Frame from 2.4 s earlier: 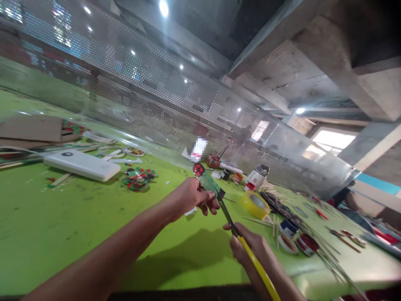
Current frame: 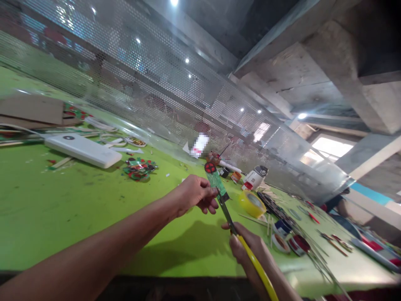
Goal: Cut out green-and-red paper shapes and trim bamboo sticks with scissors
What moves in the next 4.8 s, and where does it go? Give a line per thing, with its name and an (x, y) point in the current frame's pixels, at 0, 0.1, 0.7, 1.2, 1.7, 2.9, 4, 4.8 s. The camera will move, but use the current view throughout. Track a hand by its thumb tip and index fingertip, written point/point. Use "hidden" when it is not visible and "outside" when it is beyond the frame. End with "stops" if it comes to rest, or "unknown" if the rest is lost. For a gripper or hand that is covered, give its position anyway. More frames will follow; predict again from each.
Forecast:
yellow and red handled scissors: (237, 235) (238, 235) (237, 237) (237, 238) (232, 240) (231, 239) stops
green and red paper cutout: (216, 181) (216, 181) (216, 181) (216, 186) (214, 186) (212, 187) stops
left hand: (227, 190)/(215, 197) (227, 190)/(215, 197) (227, 191)/(215, 198) (215, 185)/(212, 192) (212, 178)/(216, 186) (211, 178)/(213, 186) stops
right hand: (227, 234)/(222, 229) (228, 235)/(222, 230) (225, 234)/(222, 230) (225, 238)/(222, 233) (221, 240)/(218, 237) (221, 239)/(216, 238) (222, 238)/(216, 243) (216, 239)/(217, 245)

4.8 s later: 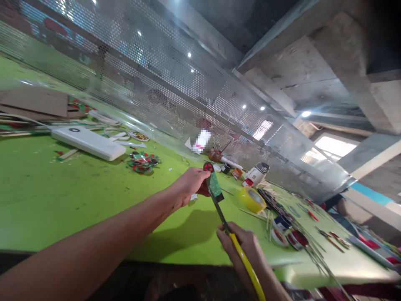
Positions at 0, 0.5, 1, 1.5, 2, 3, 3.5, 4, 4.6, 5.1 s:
yellow and red handled scissors: (231, 233) (216, 246) (220, 206) (217, 210) stops
green and red paper cutout: (214, 182) (203, 167) (206, 168) (210, 167) (204, 167) (207, 166) (200, 175) (194, 188) (198, 176) (172, 166)
left hand: (213, 175)/(214, 182) (199, 158)/(200, 161) (207, 160)/(207, 165) (205, 162)/(206, 163) (200, 165)/(201, 165) (208, 165)/(204, 163) (194, 168)/(195, 156) (204, 182)/(203, 184) (198, 163)/(196, 166) unknown
right hand: (217, 230)/(219, 237) (215, 256)/(213, 250) (216, 210)/(219, 202) (217, 185)/(212, 182) (213, 185)/(212, 191) (223, 173)/(217, 178) (209, 175)/(210, 182) (213, 174)/(204, 184) (200, 182)/(194, 192) (187, 197)/(185, 192)

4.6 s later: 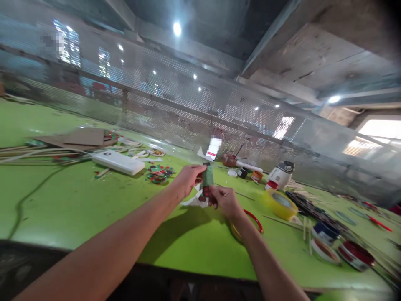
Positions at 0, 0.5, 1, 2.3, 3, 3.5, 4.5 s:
yellow and red handled scissors: (238, 222) (238, 222) (238, 222) (238, 222) (238, 222) (234, 217) (227, 183)
green and red paper cutout: (207, 179) (183, 173) (163, 167) hidden hidden hidden hidden
white sheet with green and red shape: (197, 201) (197, 201) (197, 201) (206, 191) (202, 190) (197, 176) (205, 174)
white paper offcut: (198, 189) (205, 190) (209, 191) (205, 280) hidden hidden hidden
right hand: (211, 186)/(208, 197) (202, 203)/(201, 199) (204, 197)/(201, 201) (186, 252)/(183, 259) outside (243, 226)/(238, 214) (216, 176)/(220, 169)

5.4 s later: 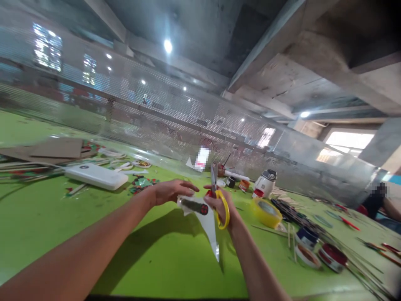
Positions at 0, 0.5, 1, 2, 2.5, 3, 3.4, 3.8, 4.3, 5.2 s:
yellow and red handled scissors: (217, 196) (211, 198) (218, 195) (207, 200) (198, 203) (201, 203) (201, 203) (200, 203) (200, 204) hidden
white sheet with green and red shape: (198, 210) (197, 215) (189, 184) (182, 161) (183, 158) stops
left hand: (193, 197)/(200, 193) (195, 211)/(192, 212) (191, 181)/(191, 186) (183, 168)/(179, 169) (187, 167)/(184, 167) (191, 168)/(188, 168) stops
right hand: (204, 198)/(205, 188) (200, 196)/(198, 196) (211, 185)/(209, 184) (200, 191)/(197, 198) (190, 198)/(190, 206) (193, 196)/(191, 204) (191, 197)/(191, 208) stops

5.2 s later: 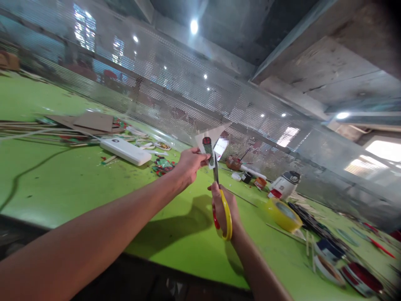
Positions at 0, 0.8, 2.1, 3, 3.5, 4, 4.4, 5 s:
white sheet with green and red shape: (209, 145) (208, 145) (211, 152) (210, 153) (210, 153) stops

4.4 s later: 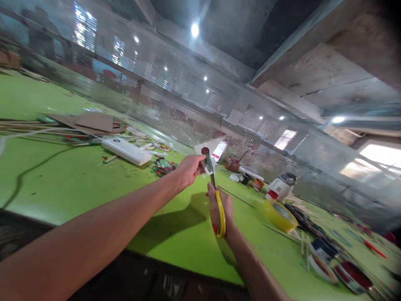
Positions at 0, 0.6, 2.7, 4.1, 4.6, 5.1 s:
left hand: (207, 158)/(208, 157) (208, 160)/(207, 157) (214, 165)/(214, 162) (210, 162)/(212, 160) stops

